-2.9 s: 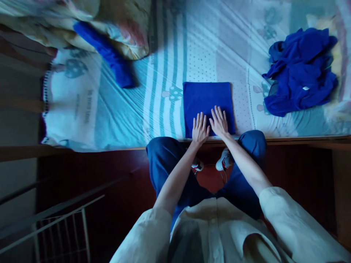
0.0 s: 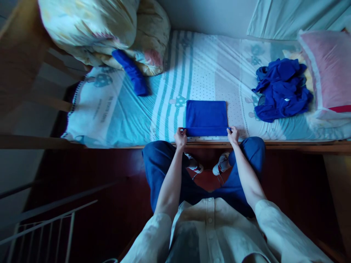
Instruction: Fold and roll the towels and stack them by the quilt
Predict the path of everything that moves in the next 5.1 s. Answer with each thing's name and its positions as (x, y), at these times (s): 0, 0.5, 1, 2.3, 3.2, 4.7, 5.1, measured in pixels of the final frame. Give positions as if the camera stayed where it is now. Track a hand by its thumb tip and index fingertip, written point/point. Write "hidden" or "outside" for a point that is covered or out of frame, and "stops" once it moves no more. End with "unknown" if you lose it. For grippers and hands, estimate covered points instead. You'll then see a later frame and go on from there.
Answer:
left hand: (184, 129)/(185, 129) (185, 131)/(185, 131) (186, 132)/(186, 128) (188, 139)/(194, 136) (186, 129)/(185, 129) (190, 138)/(196, 129) (189, 136)/(196, 128)
right hand: (227, 129)/(228, 127) (227, 131)/(227, 131) (227, 130)/(228, 129) (225, 136)/(220, 133) (223, 129)/(225, 131) (219, 135)/(215, 129) (223, 133)/(216, 128)

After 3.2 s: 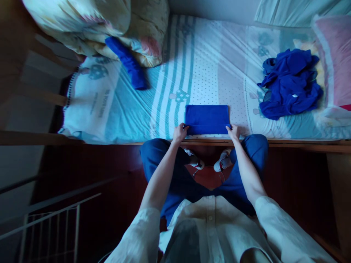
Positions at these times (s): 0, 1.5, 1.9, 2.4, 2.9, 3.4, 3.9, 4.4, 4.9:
left hand: (187, 126)/(187, 125) (192, 135)/(198, 126) (191, 133)/(197, 125) (190, 134)/(197, 127) (186, 129)/(189, 124) (186, 126)/(187, 123) (185, 124)/(185, 123) (185, 127)/(185, 126) (193, 130)/(195, 125)
right hand: (226, 126)/(227, 129) (221, 133)/(217, 126) (225, 131)/(219, 125) (225, 131)/(219, 127) (226, 128)/(224, 122) (227, 124)/(227, 122) (227, 122)/(227, 123) (226, 124)/(228, 124) (217, 131)/(215, 126)

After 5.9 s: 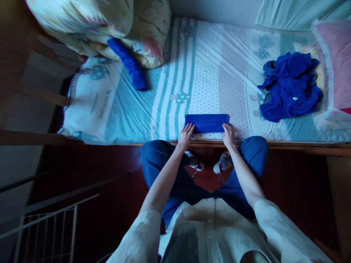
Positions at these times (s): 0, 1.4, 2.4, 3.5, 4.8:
left hand: (189, 135)/(195, 124) (186, 135)/(192, 128) (185, 129)/(187, 123) (186, 128)/(186, 126) (187, 128)/(183, 124)
right hand: (225, 133)/(221, 123) (225, 133)/(222, 127) (224, 130)/(224, 125) (224, 126)/(227, 126) (224, 127)/(228, 125)

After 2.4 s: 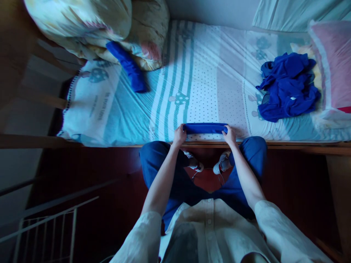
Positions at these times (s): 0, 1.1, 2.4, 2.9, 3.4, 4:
left hand: (184, 130)/(186, 124) (185, 129)/(185, 127) (186, 129)/(182, 126) (189, 127)/(186, 125) (196, 131)/(197, 122) unknown
right hand: (223, 131)/(223, 125) (223, 127)/(226, 127) (223, 127)/(227, 126) (223, 128)/(226, 126) (224, 130)/(229, 130) (219, 126)/(220, 128)

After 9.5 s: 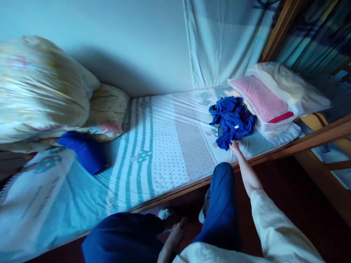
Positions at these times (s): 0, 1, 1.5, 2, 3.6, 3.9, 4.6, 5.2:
blue towel: (226, 139) (187, 235) outside outside outside outside (117, 249) (149, 186)
left hand: (186, 224)/(190, 221) (184, 258)/(185, 241) outside/(162, 254) outside/(145, 261) unknown
right hand: (227, 145)/(226, 143) outside/(171, 253) outside/(156, 254) outside (214, 218)/(210, 218) (220, 196)/(217, 197) (241, 181)/(240, 181) (221, 137)/(217, 139)

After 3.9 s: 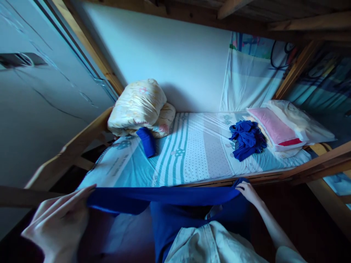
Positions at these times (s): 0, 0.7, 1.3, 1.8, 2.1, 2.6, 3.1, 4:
blue towel: (163, 197) (184, 188) (193, 166) (193, 142) (192, 155) (193, 163) (189, 161) (189, 161)
left hand: (81, 194)/(93, 181) (100, 200)/(107, 199) (142, 157)/(144, 158) (147, 155)/(151, 154) (156, 171)/(159, 172) (151, 183)/(155, 184) (177, 169)/(177, 164) (179, 172)/(178, 166)
right hand: (236, 186)/(234, 188) (254, 172)/(253, 174) (241, 145)/(238, 146) (236, 141)/(234, 141) (231, 155)/(228, 155) unknown

